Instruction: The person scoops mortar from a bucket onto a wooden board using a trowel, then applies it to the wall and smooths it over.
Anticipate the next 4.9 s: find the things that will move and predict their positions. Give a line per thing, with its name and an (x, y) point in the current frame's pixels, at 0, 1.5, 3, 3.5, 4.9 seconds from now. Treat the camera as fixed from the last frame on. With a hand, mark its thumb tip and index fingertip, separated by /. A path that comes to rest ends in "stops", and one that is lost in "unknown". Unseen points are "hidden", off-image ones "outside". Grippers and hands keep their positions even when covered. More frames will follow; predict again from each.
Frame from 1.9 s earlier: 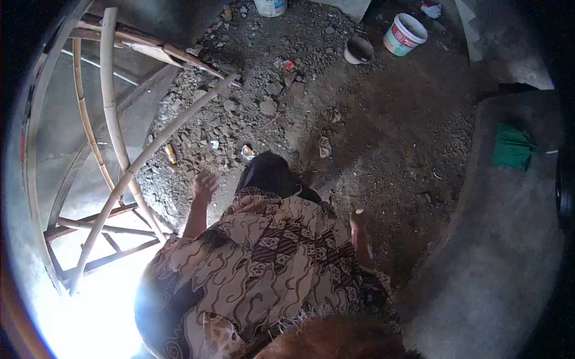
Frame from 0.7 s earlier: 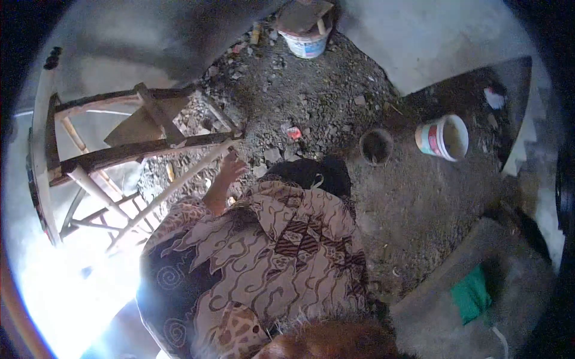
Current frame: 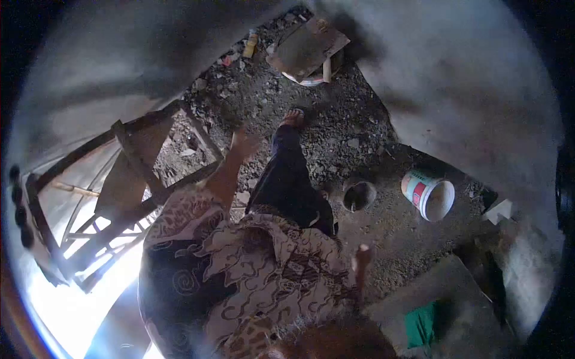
wooden mortar board: (308, 48) (230, 39) (338, 151) (333, 150) (335, 147)
left hand: (241, 123)/(252, 128) (218, 67)/(217, 59) (323, 159)/(323, 149) (319, 155)/(321, 145) (324, 155)/(327, 145)
right hand: (357, 241)/(363, 242) (344, 147)/(349, 143) (350, 205)/(355, 205) (360, 198)/(363, 196) (354, 200)/(355, 196)

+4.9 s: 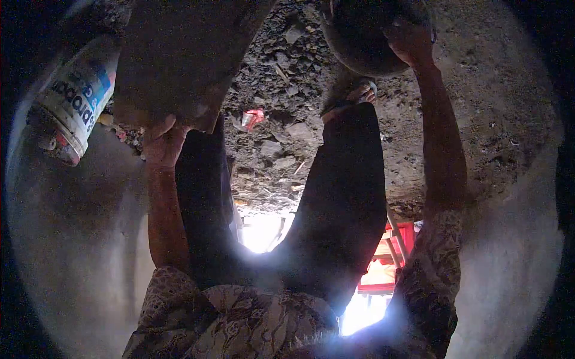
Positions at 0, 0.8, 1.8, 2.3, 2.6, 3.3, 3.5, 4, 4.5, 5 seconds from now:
wooden mortar board: (184, 54) (230, 27) (247, 26) (263, 5) (326, 19) (306, 16) (285, 11) (288, 24) (292, 26) (289, 28)
pointed metal trowel: hidden hidden (369, 32) (403, 53) (384, 65) (444, 90) (427, 72) hidden hidden hidden
left hand: (174, 118)/(163, 89) (224, 49)/(217, 28) (233, 50)/(234, 32) (216, 52)/(222, 28) (272, 64)/(277, 45) (257, 61)/(266, 42) (238, 47)/(247, 31) (251, 27)/(252, 11) (259, 29)/(261, 15) (256, 31)/(258, 16)
right hand: (392, 30)/(385, 21) (384, 26)/(385, 25) (381, 34)/(377, 26) (410, 93)/(417, 87) (383, 105)/(398, 98) (416, 139)/(424, 133) (422, 103)/(424, 102) (388, 32)/(394, 21) (384, 44)/(396, 41) (378, 23)/(387, 19)

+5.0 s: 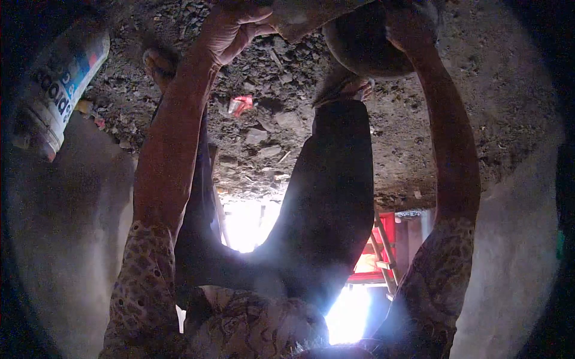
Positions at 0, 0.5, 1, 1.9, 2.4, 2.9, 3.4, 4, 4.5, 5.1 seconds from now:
wooden mortar board: (304, 12) (303, 14) (302, 14) outside hidden hidden hidden (96, 346) (116, 330) (186, 350)
pointed metal trowel: hidden hidden hidden (429, 66) hidden hidden hidden outside (108, 335) (170, 349)
left hand: (267, 10)/outside (268, 13)/outside (268, 13)/outside (202, 23)/outside outside unknown
right hand: (392, 20)/(401, 17) (388, 46)/(393, 38) (387, 27)/(389, 17) (437, 104)/(440, 99) unknown

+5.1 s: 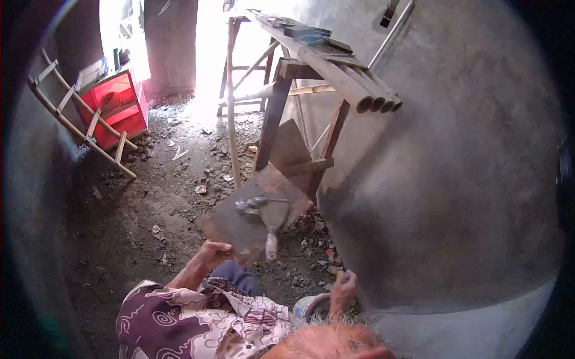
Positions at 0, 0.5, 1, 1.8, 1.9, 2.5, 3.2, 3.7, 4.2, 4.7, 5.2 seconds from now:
wooden mortar board: (254, 214) (165, 182) (124, 167) (111, 178) (113, 174) (125, 156) (112, 187) (104, 205) (72, 246) (59, 240) (50, 210)
pointed metal trowel: (273, 223) (182, 177) (134, 166) (116, 172) (119, 169) (135, 146) (118, 171) (108, 192) (73, 237) (60, 231) (52, 204)
rectangular plastering float: (331, 44) (331, 44) (331, 44) (331, 44) (331, 44) hidden hidden (168, 15) (129, 137) (137, 151) (82, 157)
left hand: (226, 244)/(232, 241) (158, 212)/(163, 205) (120, 201)/(120, 197) (114, 207)/(114, 203) (115, 204)/(115, 200) (129, 185)/(129, 181) (124, 206)/(120, 203) (121, 222)/(118, 220) (93, 261)/(89, 261) (72, 250)/(69, 249) (61, 213)/(58, 217)
right hand: (343, 271)/(346, 270) (293, 178)/(302, 175) (278, 66)/(287, 60) (308, 28)/(328, 31) (306, 29)/(327, 33) (316, 35)/(320, 28) (183, 94)/(183, 84) (138, 107)/(135, 100) (116, 130)/(117, 126) (123, 141)/(124, 141) (75, 145)/(76, 142)

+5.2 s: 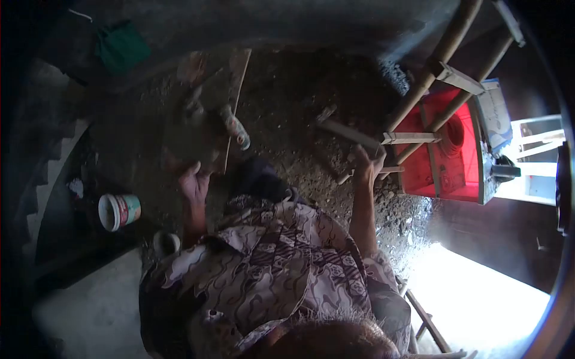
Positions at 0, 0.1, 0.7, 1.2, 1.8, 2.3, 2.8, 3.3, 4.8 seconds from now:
wooden mortar board: (207, 109) (220, 97) (280, 47) (293, 41) (363, 29) (399, 32) (385, 44) (368, 53) (273, 67)
pointed metal trowel: (222, 106) (238, 91) (300, 49) (315, 51) (379, 44) (413, 47) (395, 60) (378, 68) (286, 87)
rectangular plastering float: (350, 136) (352, 114) (376, 80) (395, 101) (422, 89) (439, 86) (432, 90) (419, 38) (397, 15)
left hand: (194, 163)/(192, 145) (205, 145)/(201, 128) (252, 78)/(253, 65) (261, 70)/(263, 64) (341, 39)/(337, 32) (383, 26)/(378, 25) (371, 37)/(365, 36) (363, 61)/(356, 52) (298, 112)/(286, 106)
right hand: (360, 145)/(371, 140) (357, 121)/(377, 115) (379, 85)/(398, 85) (398, 100)/(399, 103) (427, 91)/(429, 93) (441, 84)/(449, 97) (434, 87)/(441, 98) (422, 35)/(430, 36) (398, 16)/(405, 15)

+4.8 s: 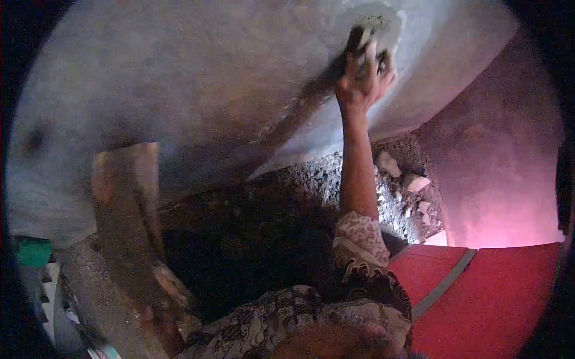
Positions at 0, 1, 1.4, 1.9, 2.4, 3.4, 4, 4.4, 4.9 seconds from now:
wooden mortar board: (133, 229) (112, 247) (112, 245) (118, 249) (118, 245) (116, 253) (115, 260) (113, 255) (113, 253)
pointed metal trowel: (155, 256) (120, 246) (119, 243) (127, 244) (127, 241) (124, 245) (124, 253) (120, 251) (119, 249)
rectangular plastering float: (364, 49) (369, 38) (364, 42) (358, 34) (375, 51) (325, 103) (357, 47) (376, 52) (357, 71)
left hand: (158, 303)/(149, 290) (133, 288)/(124, 281) (134, 284)/(126, 278) (138, 284)/(131, 278) (137, 284)/(131, 278) (134, 286)/(130, 280) (133, 289)/(130, 284) stops
right hand: (359, 52)/(377, 41) (351, 43)/(369, 31) (352, 38)/(373, 26) (341, 47)/(368, 28) (362, 41)/(389, 28) (327, 96)/(352, 90) (358, 45)/(375, 28) (366, 51)/(379, 33) (357, 73)/(357, 55)

